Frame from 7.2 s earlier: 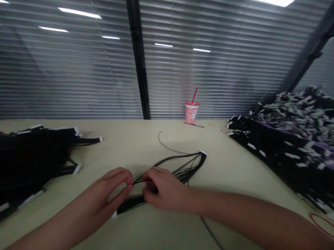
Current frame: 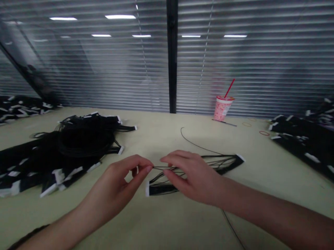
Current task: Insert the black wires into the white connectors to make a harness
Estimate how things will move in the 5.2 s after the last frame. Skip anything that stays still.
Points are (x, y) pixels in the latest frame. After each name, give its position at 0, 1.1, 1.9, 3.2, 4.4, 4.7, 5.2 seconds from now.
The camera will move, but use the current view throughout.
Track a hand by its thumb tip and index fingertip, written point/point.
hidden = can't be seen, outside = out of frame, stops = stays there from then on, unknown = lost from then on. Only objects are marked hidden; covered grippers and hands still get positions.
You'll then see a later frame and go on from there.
left hand: (153, 170)/(154, 169) (156, 179)/(155, 178) (157, 177)/(166, 174) (162, 180)/(169, 182) (162, 180)/(169, 170) (162, 180)/(170, 171) (159, 172)/(160, 162)
right hand: (169, 171)/(163, 163) (162, 172)/(161, 174) (164, 171)/(163, 175) (164, 177)/(165, 183) (165, 173)/(164, 176) (166, 173)/(164, 177) (167, 170)/(165, 171)

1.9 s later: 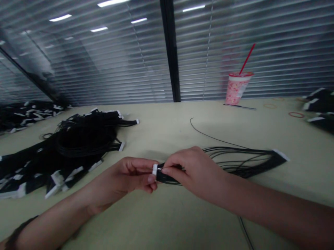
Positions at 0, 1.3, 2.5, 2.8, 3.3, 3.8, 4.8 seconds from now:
left hand: (157, 178)/(168, 174) (162, 182)/(171, 184) (163, 182)/(171, 168) (163, 183)/(172, 170) (159, 172)/(161, 160) (157, 172)/(157, 166) (157, 174)/(157, 169)
right hand: (165, 170)/(165, 174) (166, 177)/(168, 183) (167, 173)/(166, 176) (167, 172)/(166, 177) (169, 169)/(167, 170) (169, 171)/(169, 171) (169, 172)/(170, 171)

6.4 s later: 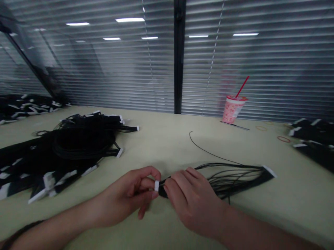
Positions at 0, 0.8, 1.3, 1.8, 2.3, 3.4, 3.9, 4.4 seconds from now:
black wire harness with white connectors: (219, 182) (218, 180) (218, 180) (220, 180) (220, 181) (219, 183) (201, 196) (207, 198)
left hand: (160, 193)/(160, 187) (160, 193)/(160, 188) (161, 195)/(161, 190) (162, 195)/(161, 189) (160, 191)/(159, 187) (161, 202)/(162, 199) unknown
right hand: (171, 192)/(169, 191) (168, 189)/(167, 192) (169, 191)/(168, 191) (174, 197)/(170, 201) (170, 184)/(167, 177) (166, 193)/(164, 190) (211, 179)/(209, 172) (250, 174)/(247, 162)

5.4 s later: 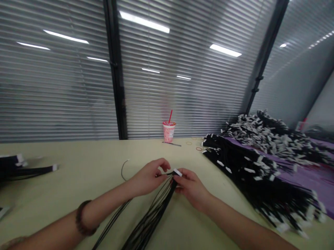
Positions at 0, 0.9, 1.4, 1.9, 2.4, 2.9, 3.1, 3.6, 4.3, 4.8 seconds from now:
black wire harness with white connectors: (149, 219) (154, 215) (155, 207) (100, 204) (102, 202) (117, 197) (117, 194) (119, 195) (131, 196) (129, 169)
left hand: (167, 175)/(170, 172) (168, 184)/(164, 195) (167, 180)/(169, 185) (130, 150)/(128, 156) (136, 142)/(133, 147) (143, 143)/(142, 146) (143, 142)/(143, 144) (145, 139)/(144, 147) (147, 138)/(148, 147) (143, 138)/(143, 146)
right hand: (174, 176)/(174, 176) (184, 166)/(183, 167) (186, 161)/(184, 165) (130, 146)/(130, 149) (133, 139)/(135, 138) (143, 138)/(144, 137) (145, 138)/(146, 136) (150, 128)/(151, 130) (152, 124)/(151, 128) (149, 124)/(147, 123)

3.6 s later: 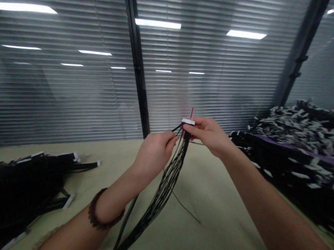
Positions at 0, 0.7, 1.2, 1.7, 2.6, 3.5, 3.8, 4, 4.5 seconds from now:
black wire harness with white connectors: (162, 193) (175, 196) (170, 168) (191, 151) (217, 136) (230, 138) (230, 140) (231, 138) (210, 159)
left hand: (178, 138)/(177, 146) (182, 137)/(183, 147) (180, 137)/(179, 146) (186, 147)/(187, 154) (189, 166)/(192, 170) (194, 172)/(198, 170) (195, 171)/(198, 172) (194, 168)/(197, 171) (174, 178)/(175, 184)
right hand: (184, 126)/(182, 129) (187, 123)/(184, 127) (188, 123)/(182, 122) (214, 103)/(207, 105) (250, 88)/(242, 90) (277, 81)/(269, 84) (274, 83)/(269, 86) (278, 84)/(273, 87) unknown

